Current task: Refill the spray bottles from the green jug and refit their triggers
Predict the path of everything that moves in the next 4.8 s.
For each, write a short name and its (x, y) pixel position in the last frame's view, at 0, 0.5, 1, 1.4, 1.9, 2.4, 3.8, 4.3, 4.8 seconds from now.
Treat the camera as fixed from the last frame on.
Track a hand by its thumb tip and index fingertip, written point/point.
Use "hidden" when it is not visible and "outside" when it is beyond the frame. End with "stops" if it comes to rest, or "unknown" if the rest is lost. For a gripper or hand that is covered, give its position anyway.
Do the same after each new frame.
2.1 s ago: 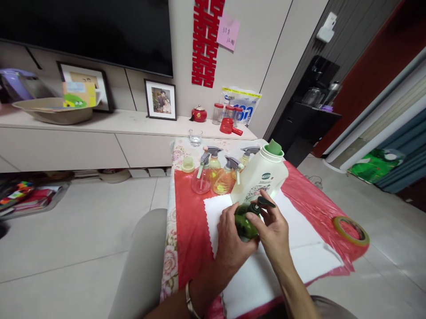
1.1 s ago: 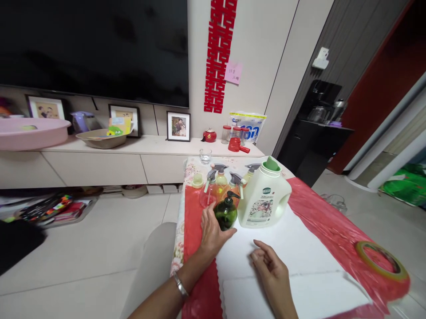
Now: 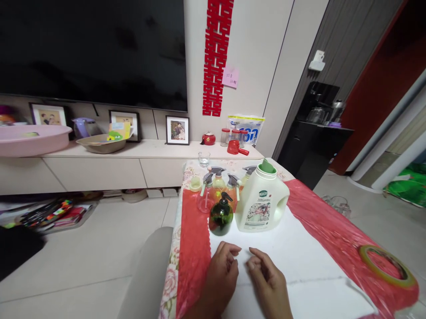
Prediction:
left hand: (235, 262)/(241, 252) (228, 270)/(239, 258) (228, 271)/(240, 267) (232, 269)/(242, 271) (231, 268)/(242, 272) (231, 272)/(243, 269) (228, 242)/(224, 272) (230, 243)/(225, 271) (231, 244)/(224, 270)
right hand: (250, 263)/(248, 252) (250, 262)/(249, 251) (250, 263)/(248, 253) (250, 264)/(248, 253) (249, 264)/(247, 253) (250, 263)/(248, 252) (254, 251)/(256, 278) stops

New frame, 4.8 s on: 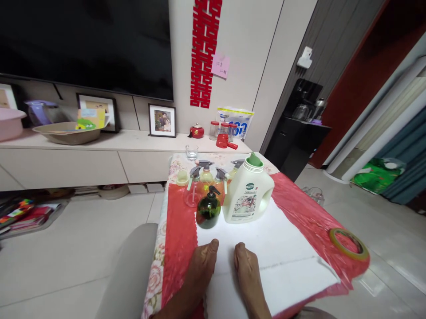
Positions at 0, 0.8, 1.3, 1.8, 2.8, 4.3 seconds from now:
round dark green bottle: (208, 212) (208, 212) (208, 212) (211, 206) (227, 238) (216, 235)
black pump head: (213, 191) (213, 191) (213, 191) (215, 190) (234, 219) hidden
right hand: (239, 241)/(240, 265) (238, 242)/(239, 265) (238, 243)/(240, 267) (236, 244)/(239, 267) (229, 228)/(236, 213) (234, 234)/(229, 229)

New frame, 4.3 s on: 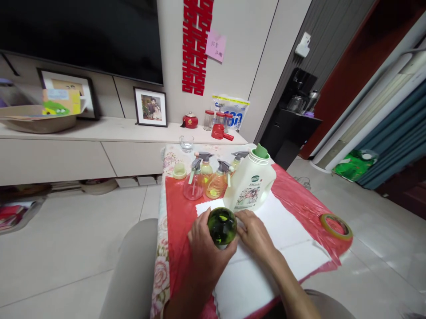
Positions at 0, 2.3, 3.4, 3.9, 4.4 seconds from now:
round dark green bottle: (222, 228) (237, 233) stops
pale green detergent jug: (252, 183) (324, 217) (316, 237) (309, 237) (306, 236)
left hand: (229, 231)/(209, 210) (242, 250)/(229, 215) stops
right hand: (238, 225)/(232, 221) (347, 205)/(341, 192) (345, 227)/(327, 210) (337, 228)/(323, 215) (334, 226)/(323, 216)

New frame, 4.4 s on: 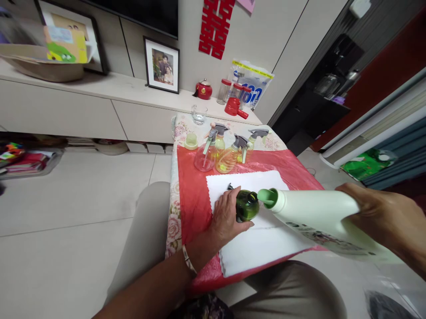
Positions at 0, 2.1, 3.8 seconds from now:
round dark green bottle: (246, 206) (247, 206) (242, 198)
left hand: (248, 222)/(240, 188) (250, 223)/(242, 188) (316, 196)/(310, 178)

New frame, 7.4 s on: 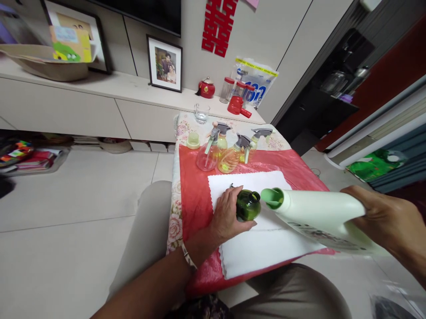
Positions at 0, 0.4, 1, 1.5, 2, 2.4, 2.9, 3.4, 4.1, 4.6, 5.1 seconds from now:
right hand: (350, 214)/(339, 202) (350, 211)/(340, 200) (352, 211)/(345, 203) (355, 210)/(347, 201) (358, 211)/(350, 202) (355, 209)/(350, 202) stops

